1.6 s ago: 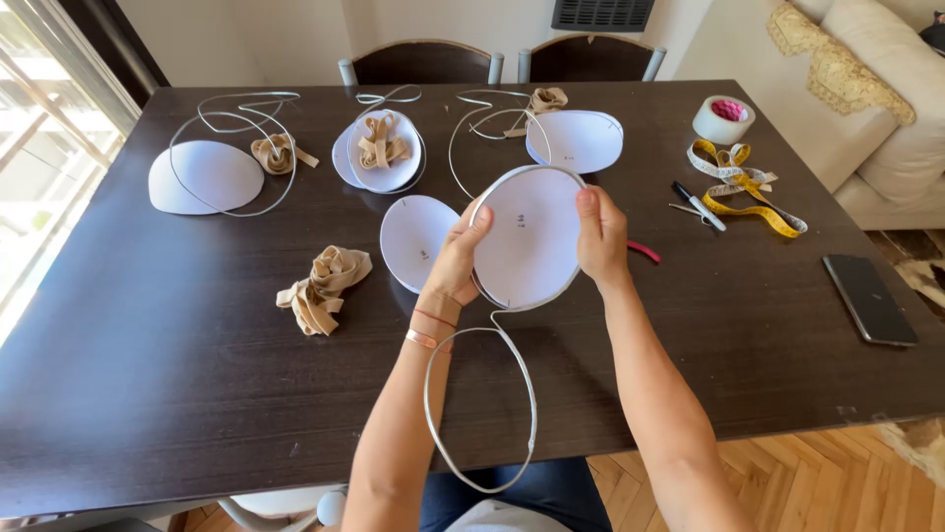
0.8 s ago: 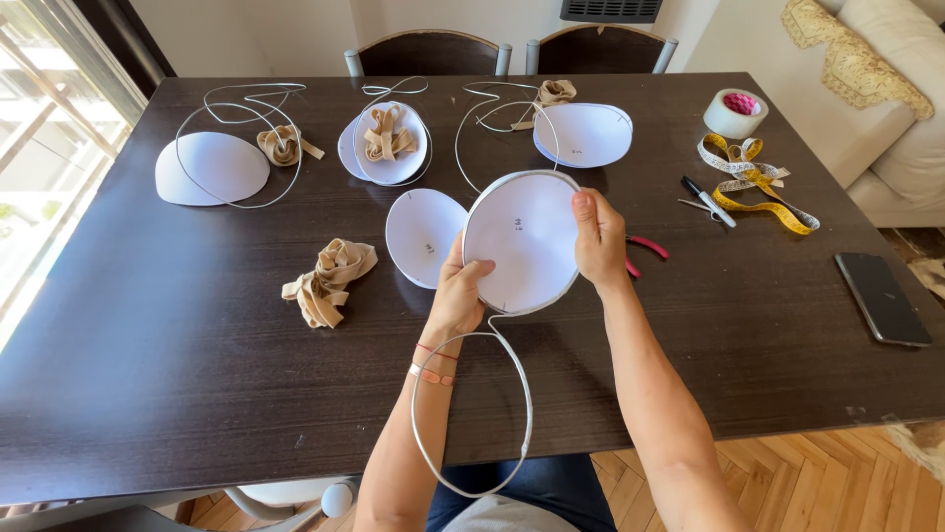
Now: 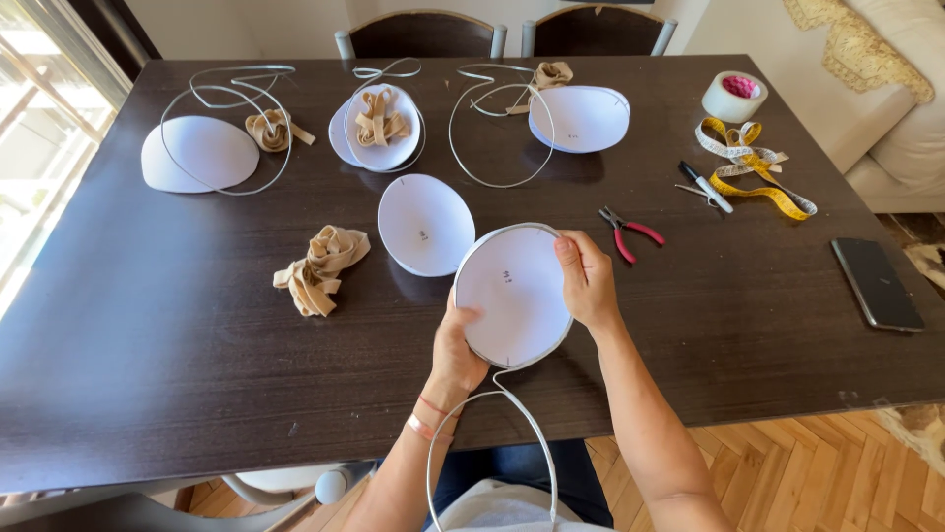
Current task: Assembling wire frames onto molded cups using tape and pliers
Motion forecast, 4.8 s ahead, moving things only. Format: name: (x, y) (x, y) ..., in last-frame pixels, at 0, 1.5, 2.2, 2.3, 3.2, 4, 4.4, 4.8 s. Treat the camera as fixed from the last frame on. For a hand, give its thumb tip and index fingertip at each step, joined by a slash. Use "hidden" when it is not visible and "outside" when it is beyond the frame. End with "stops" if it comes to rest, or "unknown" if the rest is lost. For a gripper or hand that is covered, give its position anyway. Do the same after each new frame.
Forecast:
white molded cup: (512, 296) (481, 211) (472, 209) (472, 208) (481, 210) stops
double-loop wire frame: (496, 377) (470, 292) (473, 293) (473, 293) (477, 290) (483, 288) stops
left hand: (484, 314)/(470, 269) (414, 205)/(447, 200) (402, 217)/(450, 198) (403, 218)/(449, 200) (405, 210)/(451, 196) (442, 207)/(441, 190) (433, 213)/(436, 201) (433, 210)/(441, 196)
right hand: (563, 239)/(548, 242) (468, 288)/(466, 299) (474, 284)/(468, 297) (474, 284)/(468, 298) (477, 279)/(471, 293) (484, 278)/(478, 293) (483, 278)/(476, 295) (544, 234)/(533, 228)

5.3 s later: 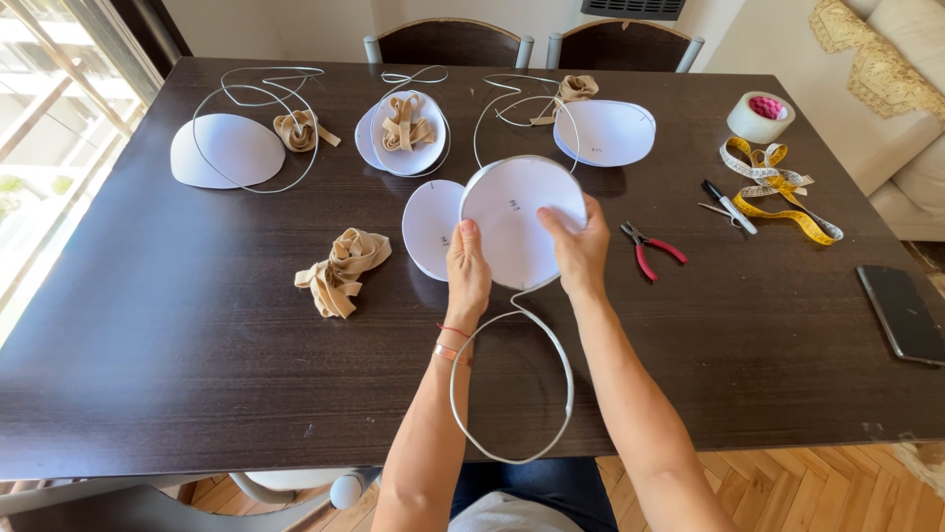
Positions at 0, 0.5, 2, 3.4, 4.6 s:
white molded cup: (521, 222) (529, 228) (532, 230) (529, 229) (550, 230)
double-loop wire frame: (514, 300) (519, 302) (523, 309) (518, 308) (534, 308)
left hand: (469, 222)/(476, 208) (476, 223)/(485, 204) (468, 215)/(509, 213) (464, 218)/(507, 222) (504, 227)/(510, 221)
right hand: (534, 210)/(560, 196) (560, 193)/(563, 205) (554, 211)/(560, 188) (588, 205)/(583, 184) (609, 206)/(608, 196)

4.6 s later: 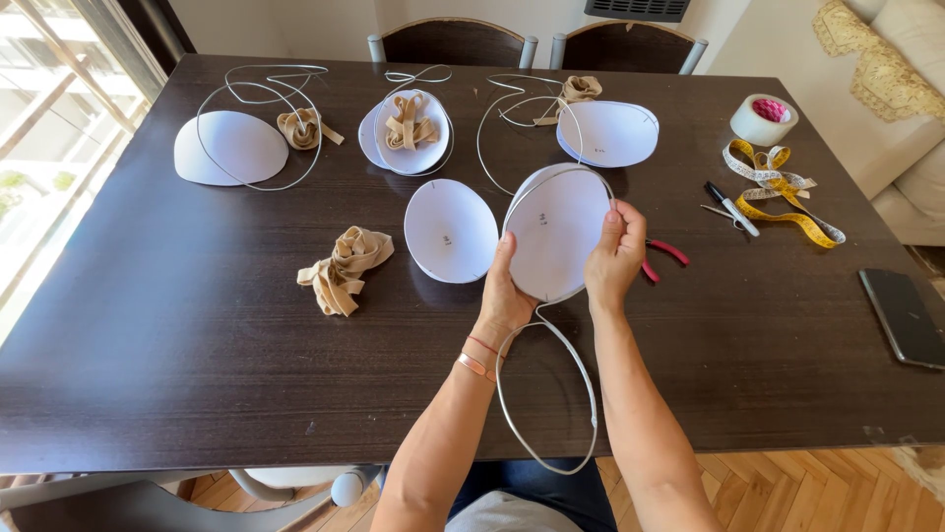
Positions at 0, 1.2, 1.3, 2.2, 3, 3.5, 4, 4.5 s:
white molded cup: (557, 232) (538, 232) (540, 233) (530, 225) (516, 218) (520, 219) stops
double-loop wire frame: (539, 310) (516, 306) (516, 306) (517, 301) stops
left hand: (510, 228)/(516, 223) (473, 223)/(513, 229) (475, 221)/(513, 224) (468, 226)/(507, 222) (450, 227)/(493, 215) (448, 224)/(494, 211) (453, 222)/(502, 211) (458, 227)/(505, 215)
right hand: (616, 209)/(616, 199) (595, 215)/(585, 205) (598, 213)/(582, 206) (569, 245)/(553, 257) (516, 291)/(514, 310) (518, 284)/(513, 309) (516, 284)/(513, 315) (513, 282)/(514, 287)

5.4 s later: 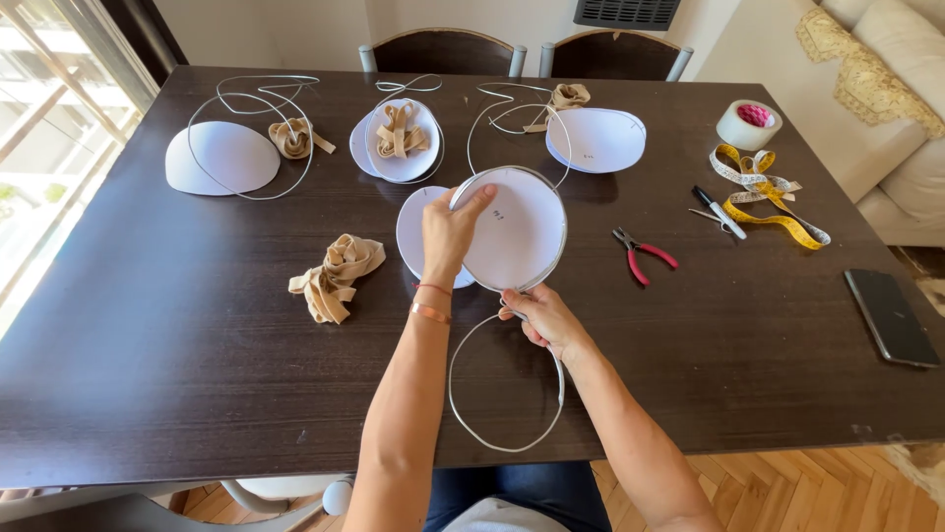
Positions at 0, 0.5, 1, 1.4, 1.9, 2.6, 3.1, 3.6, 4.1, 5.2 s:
left hand: (496, 187)/(481, 190) (496, 190)/(485, 194) (503, 191)/(481, 188) (499, 189)/(477, 187) (463, 201)/(465, 175) (467, 205)/(470, 202) (449, 206)/(462, 199) (427, 218)/(477, 209) (442, 224)/(477, 211) (429, 218)/(477, 211)

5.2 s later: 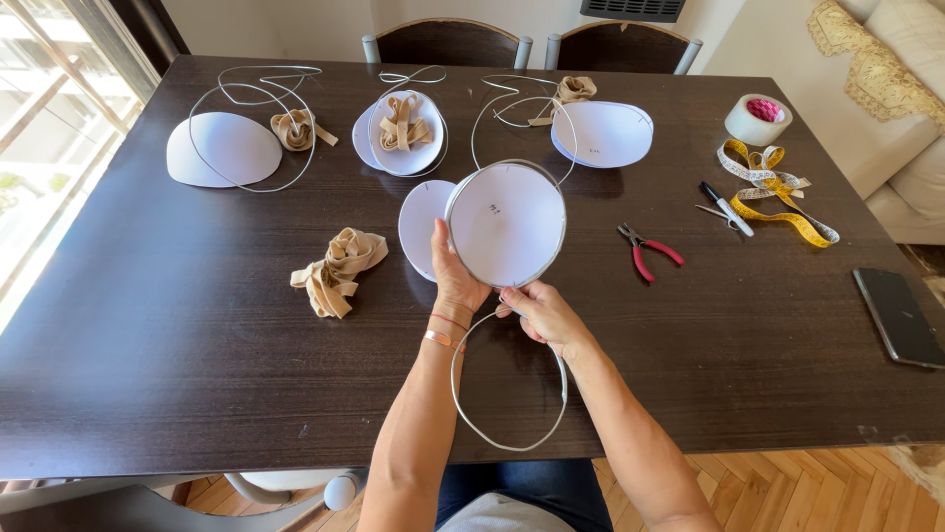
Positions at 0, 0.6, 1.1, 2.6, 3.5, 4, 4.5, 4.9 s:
white molded cup: (505, 223) (507, 225) (509, 221) (520, 229) (529, 232) stops
left hand: (433, 212)/(482, 205) (435, 211)/(480, 203) (448, 210)/(474, 199) (465, 212)/(477, 207) (475, 212)/(489, 207) stops
right hand: (503, 285)/(504, 297) (503, 287)/(503, 295) (505, 285)/(506, 292) (583, 190)/(561, 174) (542, 179)/(548, 178) (569, 175)/(560, 176) (568, 177)/(560, 175) (564, 174)/(548, 175)

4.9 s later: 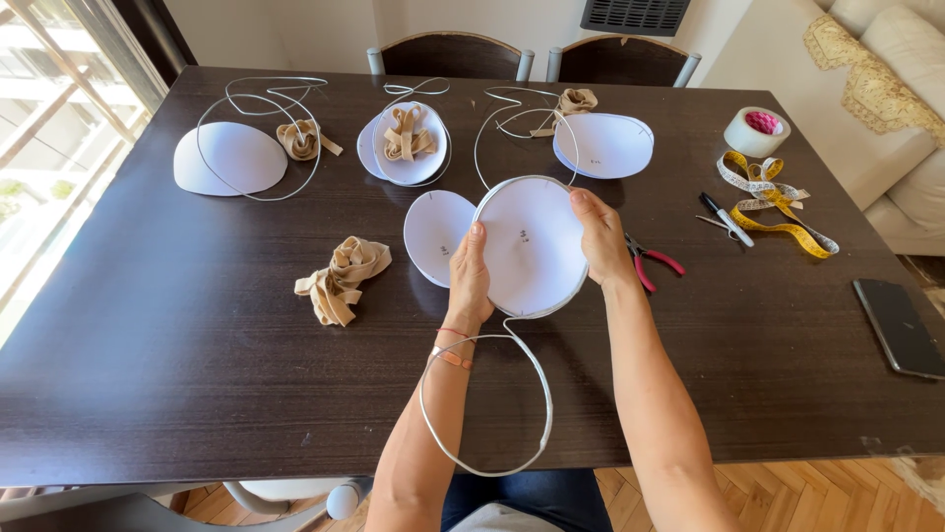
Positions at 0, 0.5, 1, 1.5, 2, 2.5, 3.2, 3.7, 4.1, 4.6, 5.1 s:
white molded cup: (530, 247) (529, 248) (532, 254) (541, 270) (540, 274) (532, 262) (537, 258) (525, 250) (528, 254) (532, 250) (540, 251)
double-loop wire frame: (506, 324) (499, 324) (495, 328) (496, 337) (494, 342) (487, 335) (496, 335) (488, 329) (500, 330) stops
left hand: (477, 220)/(489, 219) (476, 219)/(490, 221) (482, 221)/(493, 226) (505, 225)/(515, 233) (497, 234)/(511, 245) (481, 235)/(493, 237) (485, 231)/(496, 236) (468, 230)/(480, 231) (480, 232)/(493, 231) (477, 242)/(493, 231) (483, 237)/(492, 217)
right hand: (569, 186)/(552, 188) (569, 196)/(554, 188) (573, 199)/(560, 189) (522, 208)/(525, 192) (518, 211)/(535, 201) (574, 188)/(556, 169) (566, 209)/(575, 215) (585, 247)/(571, 230) (585, 245)/(577, 230) (590, 243)/(582, 230) (603, 244)/(598, 229)

